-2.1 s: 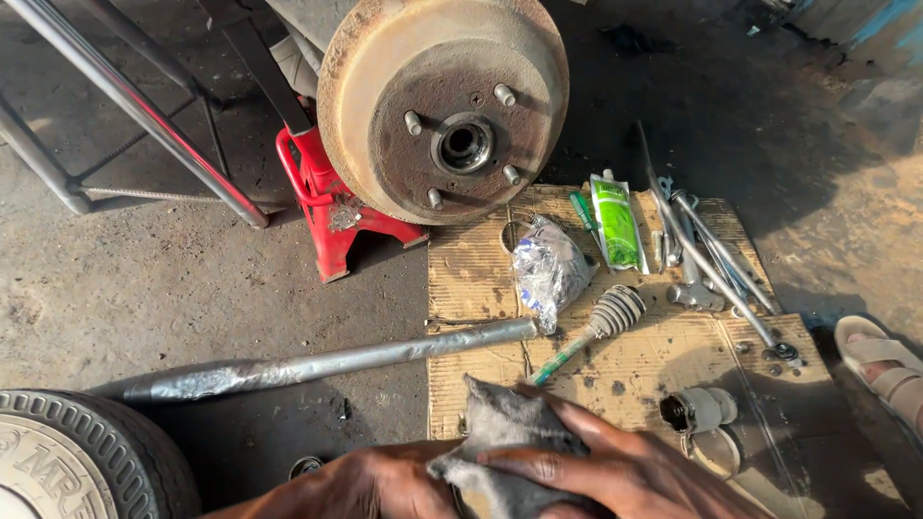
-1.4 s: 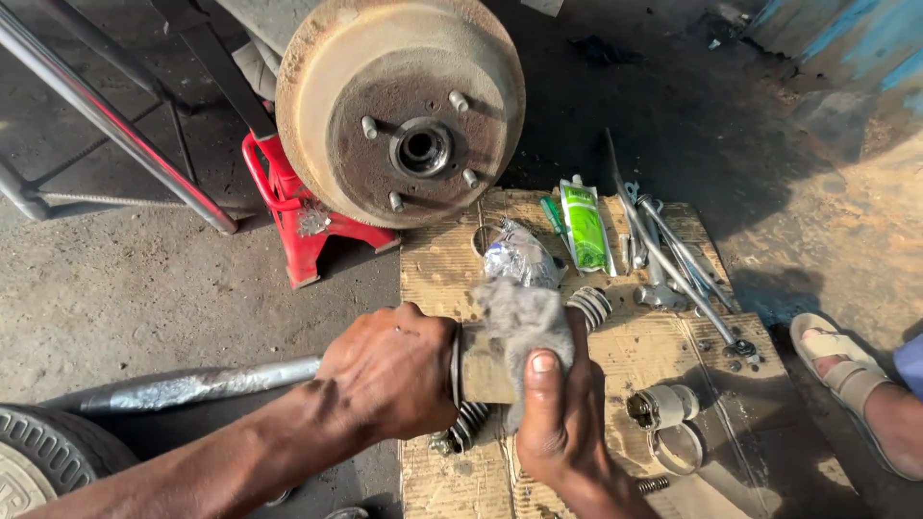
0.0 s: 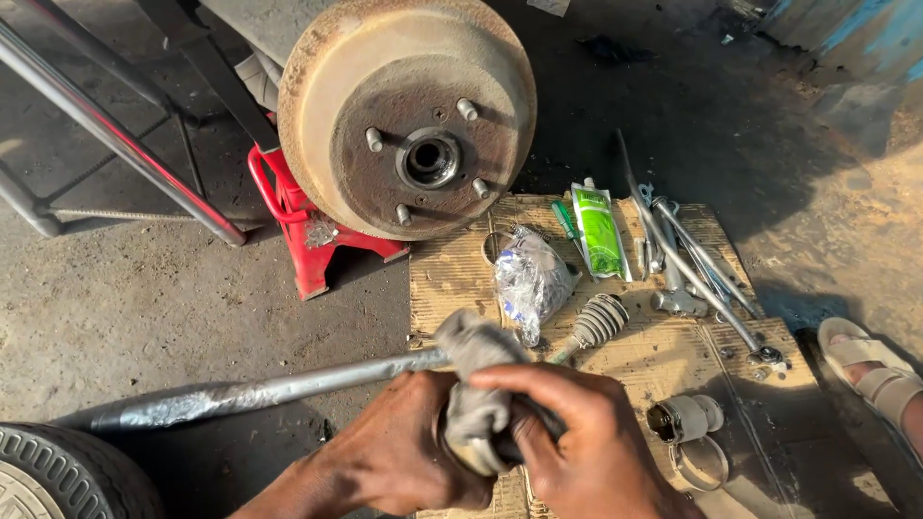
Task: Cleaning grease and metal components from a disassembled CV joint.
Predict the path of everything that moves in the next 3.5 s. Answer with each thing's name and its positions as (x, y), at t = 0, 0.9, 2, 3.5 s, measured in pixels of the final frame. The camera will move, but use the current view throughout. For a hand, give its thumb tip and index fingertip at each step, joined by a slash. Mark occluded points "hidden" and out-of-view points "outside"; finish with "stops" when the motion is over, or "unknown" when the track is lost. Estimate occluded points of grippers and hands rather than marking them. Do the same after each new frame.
metal CV joint housing with splined shaft: (473, 435) (445, 405) (454, 456) (462, 483)
grey rag: (482, 386) (614, 389) (504, 432) (509, 481)
left hand: (465, 503)/(467, 461) (467, 447)/(452, 391) (436, 514)/(482, 437) (400, 515)/(451, 479)
right hand: (510, 429)/(471, 386) (697, 353)/(633, 348) (509, 502)/(487, 458) (537, 518)/(511, 480)

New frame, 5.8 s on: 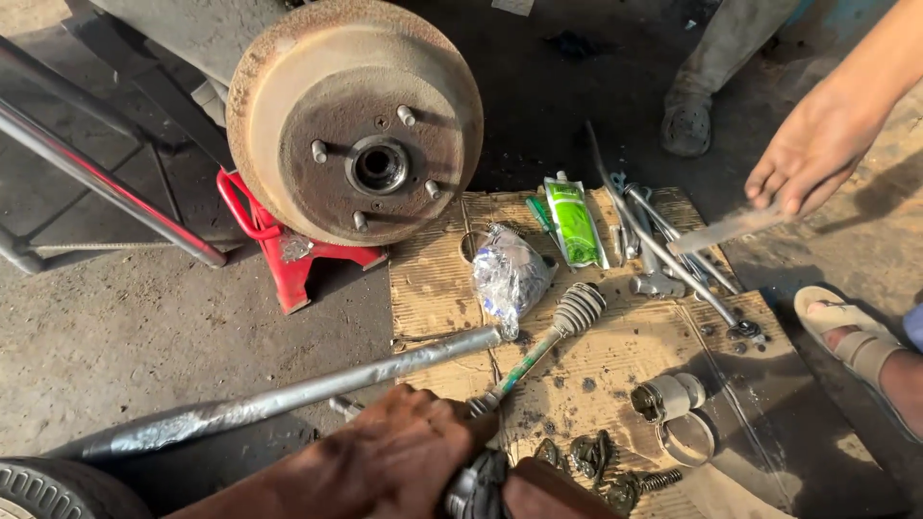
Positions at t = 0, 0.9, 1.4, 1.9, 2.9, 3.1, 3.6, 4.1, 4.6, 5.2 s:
metal CV joint housing with splined shaft: (459, 483) (438, 486) (424, 486) (434, 474) (361, 443) (349, 445) (447, 479) (391, 475) (355, 435) (385, 438)
grey rag: hidden (476, 487) (472, 478) (468, 466) (466, 499) outside stops
flat metal scraper blade: (728, 228) (728, 228) (728, 228) (728, 228) (728, 228) (728, 228) (636, 346) (608, 351) (363, 430) (388, 404)
left hand: (459, 487)/(468, 424) (441, 478)/(443, 425) (435, 477)/(446, 439) (431, 478)/(428, 415) (399, 465)/(382, 433) (351, 434)/(372, 427) (403, 472)/(459, 433) (443, 517)/(436, 494) (409, 477)/(416, 467) (424, 483)/(417, 475)

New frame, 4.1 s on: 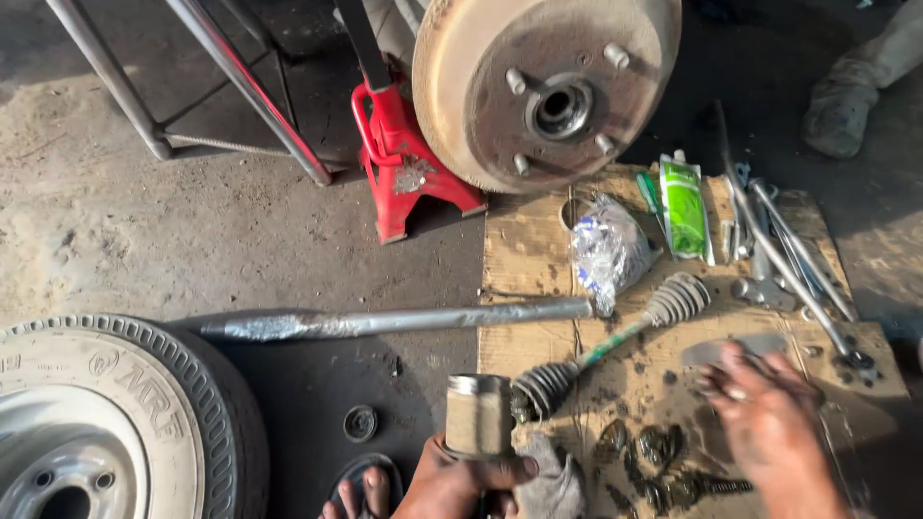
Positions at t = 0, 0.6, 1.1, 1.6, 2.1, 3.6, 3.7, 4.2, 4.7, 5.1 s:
metal CV joint housing with splined shaft: (477, 418) (454, 374) (482, 383) (477, 383) (472, 363) (463, 363) (451, 359) (422, 372) (421, 375) (421, 382)
flat metal scraper blade: (733, 349) (547, 355) (560, 351) (537, 352) (539, 320) (541, 315) (507, 331) (479, 338) (487, 354) (481, 361)
left hand: (527, 468)/(517, 445) (503, 424)/(506, 416) (518, 433)/(507, 424) (507, 439)/(495, 422) (495, 422)/(489, 405) (482, 417)/(472, 393) (474, 416)/(465, 394) (451, 428)/(438, 403) (449, 435)/(438, 421) (451, 436)/(439, 423)
right hand: (726, 358)/(731, 352) (536, 361)/(543, 339) (549, 362)/(553, 355) (521, 371)/(530, 362) (518, 348)/(526, 346) (520, 337)/(523, 335) (495, 356)/(500, 352) (467, 363)/(470, 359) (472, 379)/(474, 375) (475, 374)/(476, 371)

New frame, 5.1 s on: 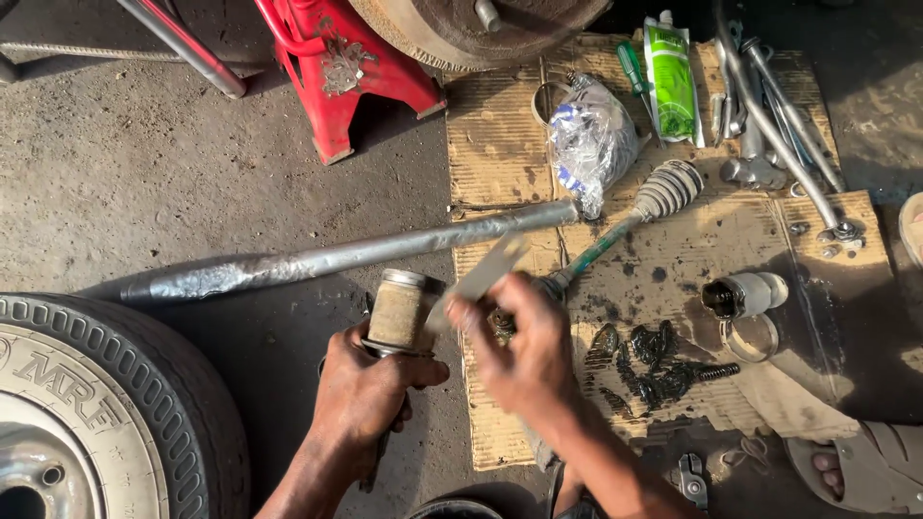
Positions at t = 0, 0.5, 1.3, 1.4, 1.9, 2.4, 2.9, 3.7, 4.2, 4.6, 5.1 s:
metal CV joint housing with splined shaft: (399, 314) (393, 321) (381, 328) (383, 323) (369, 337) (374, 322) (368, 328) (366, 325) (366, 327) (367, 328) (365, 336)
flat metal scraper blade: (476, 283) (469, 311) (481, 297) (483, 294) (464, 315) (471, 298) (468, 310) (472, 304) (496, 312) (480, 324) (478, 327)
left hand: (442, 368)/(426, 355) (439, 370)/(427, 363) (431, 346)/(416, 345) (425, 344)/(414, 344) (418, 344)/(407, 344) (414, 347)/(403, 337) (418, 342)/(406, 339) (423, 349)/(402, 342) (424, 349)/(400, 336) (419, 346)/(398, 332) (411, 346)/(393, 333)
right hand: (464, 298)/(463, 295) (457, 320)/(456, 314) (444, 310)/(474, 306) (441, 312)/(466, 306) (433, 319)/(462, 313) (429, 320)/(450, 303) (436, 318)/(459, 312) (428, 314)/(428, 315) (448, 324)/(450, 325) (433, 334)/(429, 320) (434, 328)/(432, 314)

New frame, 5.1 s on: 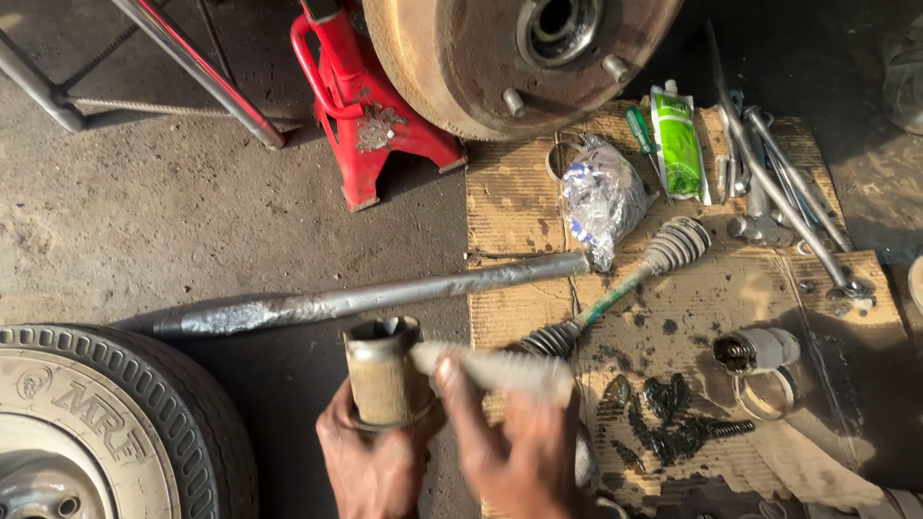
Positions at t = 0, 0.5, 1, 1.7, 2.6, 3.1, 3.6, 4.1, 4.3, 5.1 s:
metal CV joint housing with splined shaft: (387, 375) (384, 372) (423, 383) (433, 378) (422, 381) (421, 380) (422, 382) (421, 359) (413, 361) (419, 370)
flat metal scraper blade: (493, 371) (506, 369) (515, 361) (507, 384) (495, 372) (496, 383) (473, 416) (478, 385) (485, 391) (496, 357)
left hand: (429, 386)/(412, 373) (442, 400)/(422, 397) (453, 420)/(434, 405) (449, 434)/(435, 418) (426, 426)/(402, 404) (433, 430)/(403, 410) (429, 436)/(409, 423) (442, 421)/(428, 420) (436, 427)/(421, 429) (439, 434)/(428, 442)
right hand: (453, 370)/(451, 356) (483, 367)/(474, 360) (480, 378)/(473, 375) (480, 383)/(476, 376) (466, 383)/(454, 372) (463, 389)/(453, 378) (450, 406)/(444, 389) (447, 392)/(445, 379) (459, 373)/(455, 365) (460, 367)/(448, 353)

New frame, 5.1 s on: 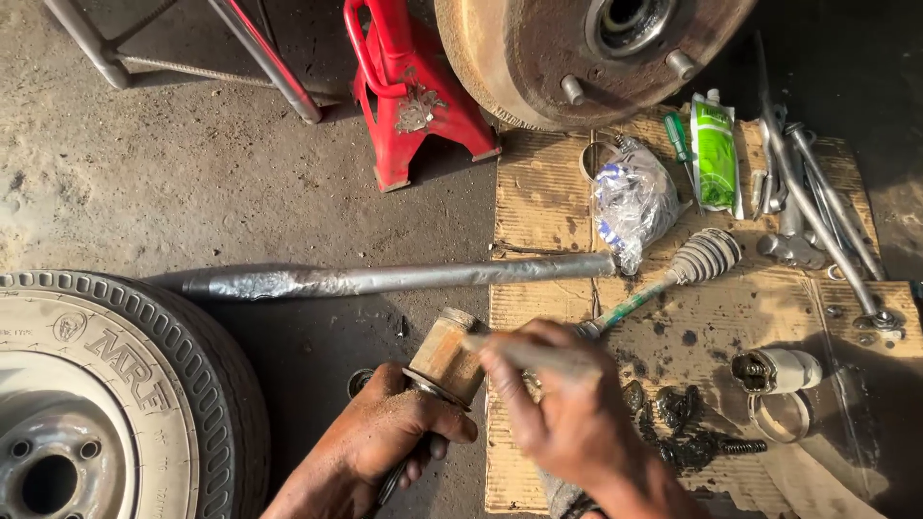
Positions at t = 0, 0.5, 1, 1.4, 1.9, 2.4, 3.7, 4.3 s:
flat metal scraper blade: (531, 355) (498, 393) (500, 389) (587, 328) (583, 321) (511, 378) (500, 381) (501, 375)
left hand: (463, 425)/(451, 433) (460, 428)/(447, 423) (462, 414)/(447, 410) (459, 433)/(442, 417) (456, 425)/(428, 392) (459, 425)/(432, 403) (429, 416)/(409, 370) (426, 405)/(405, 370)
right hand: (494, 360)/(481, 346) (480, 377)/(474, 365) (466, 406)/(463, 390) (517, 363)/(497, 350) (514, 352)/(497, 352) (493, 386)/(479, 379) (481, 382)/(466, 377) (464, 386)/(455, 387)

